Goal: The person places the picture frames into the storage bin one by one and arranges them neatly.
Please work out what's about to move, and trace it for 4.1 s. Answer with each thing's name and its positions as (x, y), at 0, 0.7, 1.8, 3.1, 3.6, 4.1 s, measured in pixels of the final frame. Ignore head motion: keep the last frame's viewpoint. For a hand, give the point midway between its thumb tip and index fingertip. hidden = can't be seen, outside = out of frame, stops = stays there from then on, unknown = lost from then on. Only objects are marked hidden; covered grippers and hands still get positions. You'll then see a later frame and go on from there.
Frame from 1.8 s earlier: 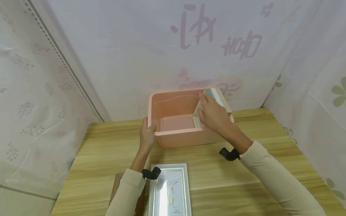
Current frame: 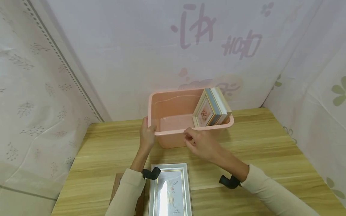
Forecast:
white picture frame with gold trim and flower print: (170, 193) (170, 193) (170, 193) (183, 183) (189, 172) (193, 149)
right hand: (181, 139) (176, 154) (173, 170) (181, 163) (187, 144) (196, 123)

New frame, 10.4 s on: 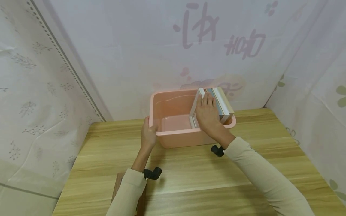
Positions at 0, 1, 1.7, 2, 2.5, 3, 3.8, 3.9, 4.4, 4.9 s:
brown wooden picture frame: (129, 197) (129, 197) (129, 197) (129, 197) (129, 197) (132, 195) (139, 180) (138, 175) (143, 145) (150, 121)
left hand: (151, 121) (151, 121) (151, 121) (147, 128) (134, 163) (139, 178) (141, 162) (140, 157) (139, 130) (149, 108)
right hand: (197, 102) (209, 108) (213, 109) stops

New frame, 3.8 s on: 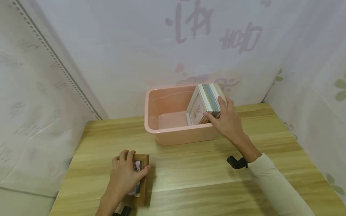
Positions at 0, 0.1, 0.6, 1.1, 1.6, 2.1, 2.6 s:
brown wooden picture frame: (135, 179) (134, 174) (135, 145) (142, 120) (147, 110) (152, 102) (161, 91)
left hand: (137, 160) (136, 155) (132, 129) (141, 106) (147, 95) (151, 86) (160, 77)

